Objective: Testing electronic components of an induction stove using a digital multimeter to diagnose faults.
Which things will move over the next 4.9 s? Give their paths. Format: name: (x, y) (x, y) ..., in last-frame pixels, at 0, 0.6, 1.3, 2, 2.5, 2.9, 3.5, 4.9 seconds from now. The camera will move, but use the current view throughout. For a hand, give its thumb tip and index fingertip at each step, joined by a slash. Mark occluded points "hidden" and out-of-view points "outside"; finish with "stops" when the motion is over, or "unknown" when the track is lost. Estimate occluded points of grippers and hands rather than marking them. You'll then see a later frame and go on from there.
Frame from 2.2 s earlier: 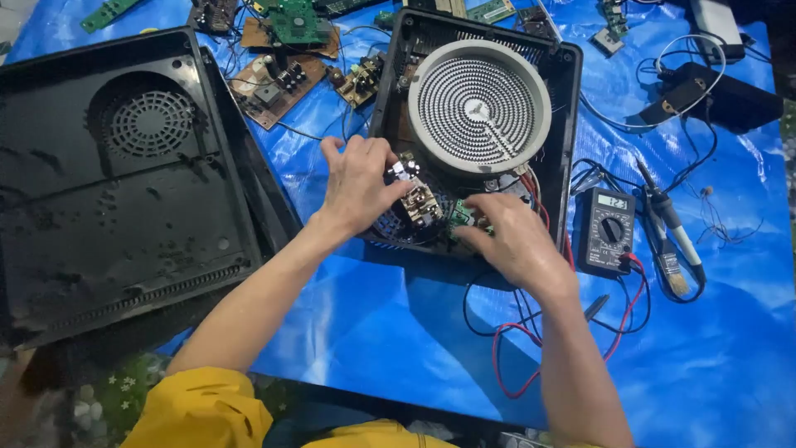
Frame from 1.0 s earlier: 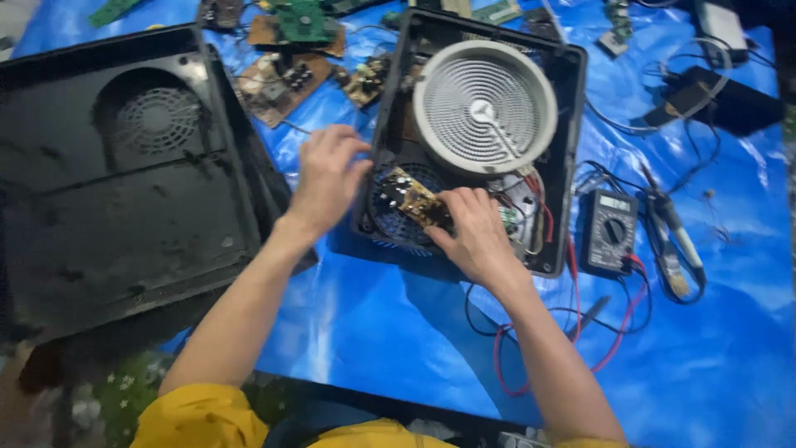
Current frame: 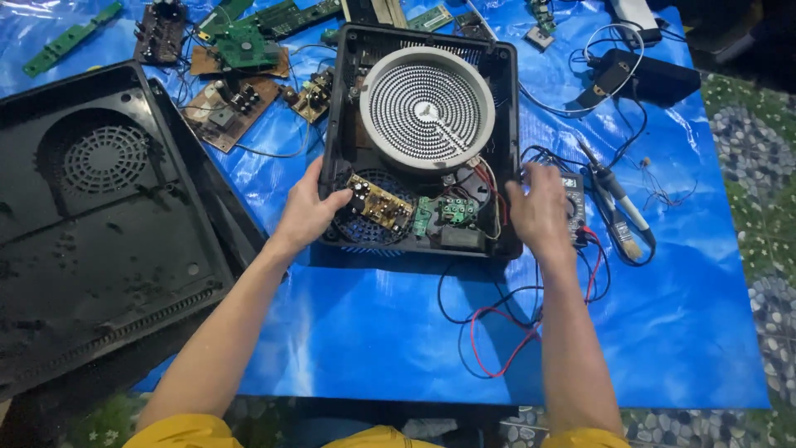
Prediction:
red multimeter probe: (526, 234) (526, 234) (534, 229) (616, 251) (626, 262) (429, 246) (445, 230) (416, 220)
black multimeter probe: (553, 288) (553, 288) (553, 288) (553, 288) (623, 235) (412, 239) (390, 243) (344, 234)
left hand: (352, 195)/(334, 158) (340, 175)/(329, 155) (340, 169)/(328, 154) (343, 171)/(326, 150) (326, 179)/(306, 150) (344, 184)/(327, 157) (396, 242)/(407, 239) (363, 233)/(357, 228)
right hand: (510, 185)/(523, 168) (579, 179)/(576, 176) (535, 214)/(535, 209) (609, 276)/(606, 245) (609, 258)/(636, 243) (421, 253)/(418, 236) (445, 247)/(439, 232) (422, 232)/(418, 230)

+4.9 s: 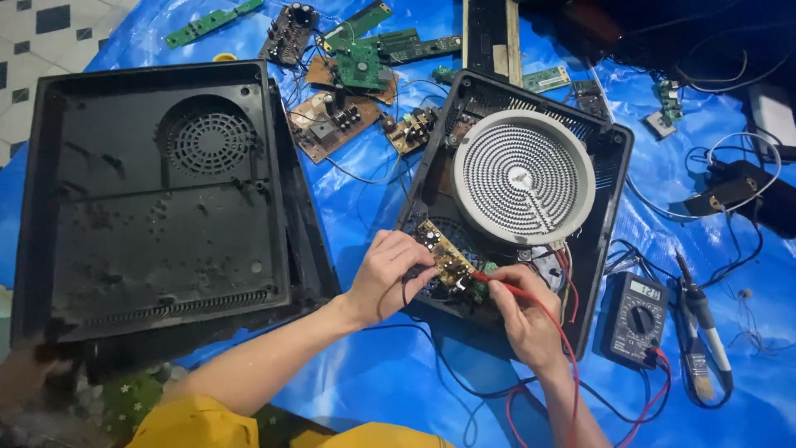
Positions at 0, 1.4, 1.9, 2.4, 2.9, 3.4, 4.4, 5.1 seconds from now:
red multimeter probe: (500, 285) (497, 288) (497, 288) (511, 289) (506, 303) (471, 300) (468, 294) (493, 292)
black multimeter probe: (417, 270) (419, 276) (419, 277) (416, 277) (394, 245) (419, 249) (437, 185) (385, 180)
left hand: (435, 272)/(430, 266) (442, 271)/(437, 269) (443, 273)/(439, 271) (443, 278)/(434, 276) (414, 238)/(409, 246) (436, 242)/(441, 240) (426, 188)/(443, 180) (392, 195)/(394, 183)
right hand: (493, 285)/(489, 281) (489, 286)/(482, 280) (487, 286)/(480, 279) (509, 284)/(500, 285) (497, 279)/(483, 265) (460, 274)/(455, 263) (466, 266)/(464, 263) (474, 259)/(466, 242)

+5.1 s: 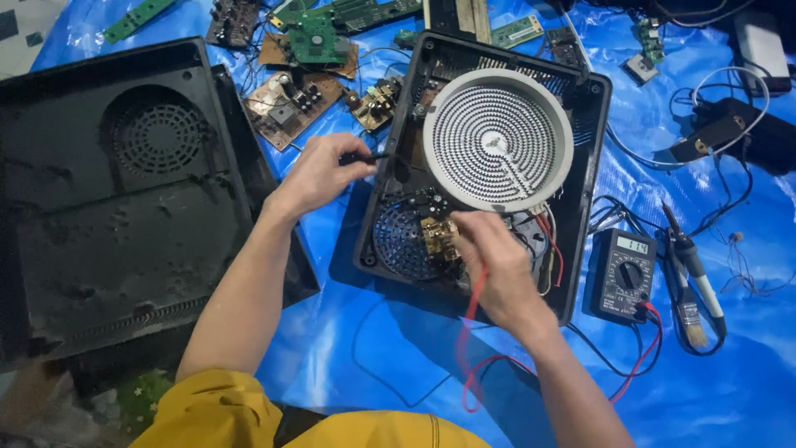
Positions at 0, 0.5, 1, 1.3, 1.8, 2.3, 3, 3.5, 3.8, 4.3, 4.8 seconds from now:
red multimeter probe: (479, 268) (404, 121) (424, 110) (420, 117) (414, 124) (411, 123) (414, 136) (427, 141) (441, 150) (488, 193) (470, 177)
black multimeter probe: (361, 158) (368, 131) hidden hidden hidden hidden hidden hidden hidden (337, 246) (337, 246)
left hand: (370, 173)/(372, 161) (362, 144)/(367, 127) (368, 119)/(363, 130) (360, 131)/(368, 121) (361, 127)/(369, 119) (351, 121)/(365, 117) (378, 146)/(376, 142) (368, 196)/(369, 190) (362, 200)/(362, 197) (399, 158)/(400, 141) (386, 150)/(391, 148)
right hand: (457, 235)/(447, 217) (393, 124)/(381, 117) (369, 121)/(380, 126) (366, 136)/(375, 134) (360, 144)/(367, 142) (353, 144)/(358, 139) (421, 132)/(424, 127) (424, 140)/(422, 140) (435, 147)/(429, 146) (427, 174)/(436, 170) (406, 144)/(413, 152)

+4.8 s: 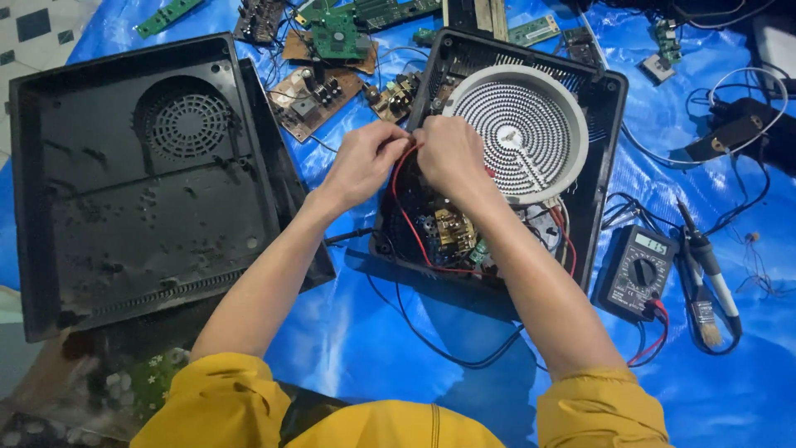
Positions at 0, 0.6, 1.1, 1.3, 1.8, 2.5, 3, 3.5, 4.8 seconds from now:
red multimeter probe: (485, 171) (548, 210) (572, 215) (596, 215) (657, 260) (549, 256) (552, 256) (547, 260) (497, 258)
black multimeter probe: (352, 234) (352, 234) (352, 234) (352, 234) (355, 232) (359, 229) (347, 237) (336, 245) (356, 238)
left hand: (404, 141)/(409, 139) (424, 137)/(413, 114) (430, 126)/(429, 124) (429, 126)/(431, 119) (439, 199)/(443, 190) (351, 239)/(366, 217) (440, 223)/(450, 193) (440, 219)/(441, 194) (353, 245)/(361, 236)
right hand: (422, 137)/(429, 145) (538, 187)/(531, 189) (573, 199)/(555, 201) (662, 187)/(605, 184) (755, 219)/(664, 227) (574, 271)/(563, 262) (571, 265)/(552, 259) (567, 268)/(547, 263) (501, 270)/(492, 254)

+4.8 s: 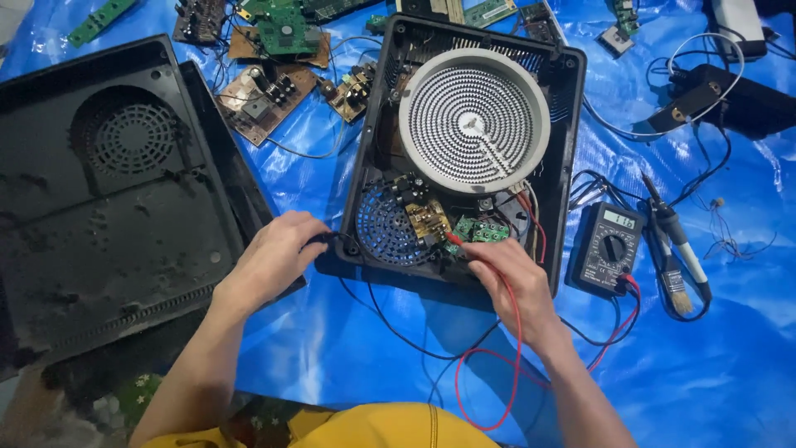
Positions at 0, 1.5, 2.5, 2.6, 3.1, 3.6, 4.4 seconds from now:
red multimeter probe: (468, 248) (482, 249) (464, 225) (466, 225) (494, 215) (477, 221) (476, 216)
black multimeter probe: (323, 236) (383, 223) stops
left hand: (320, 245)/(328, 234) (406, 220)/(409, 215) stops
right hand: (472, 261)/(462, 244) (479, 255)/(471, 241) (465, 234)/(456, 218) (470, 234)/(461, 220) (497, 223)/(491, 214) (476, 228)/(474, 220) (480, 224)/(476, 217)

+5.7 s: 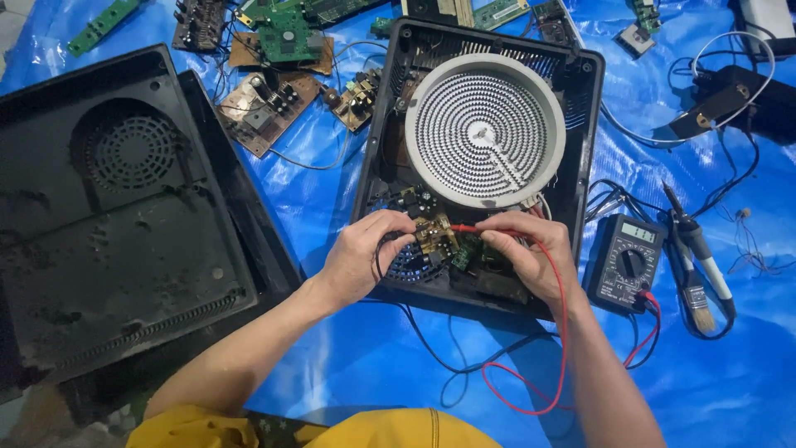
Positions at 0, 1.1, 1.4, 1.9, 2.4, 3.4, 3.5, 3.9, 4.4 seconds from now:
red multimeter probe: (485, 230) (482, 228) (483, 227) (483, 227) (483, 226) (469, 233) stops
right hand: (485, 235)/(480, 230) (485, 234)/(478, 226) (484, 236)/(477, 228) (486, 233)/(480, 226) (482, 231)/(477, 225) (468, 236)/(463, 229) stops

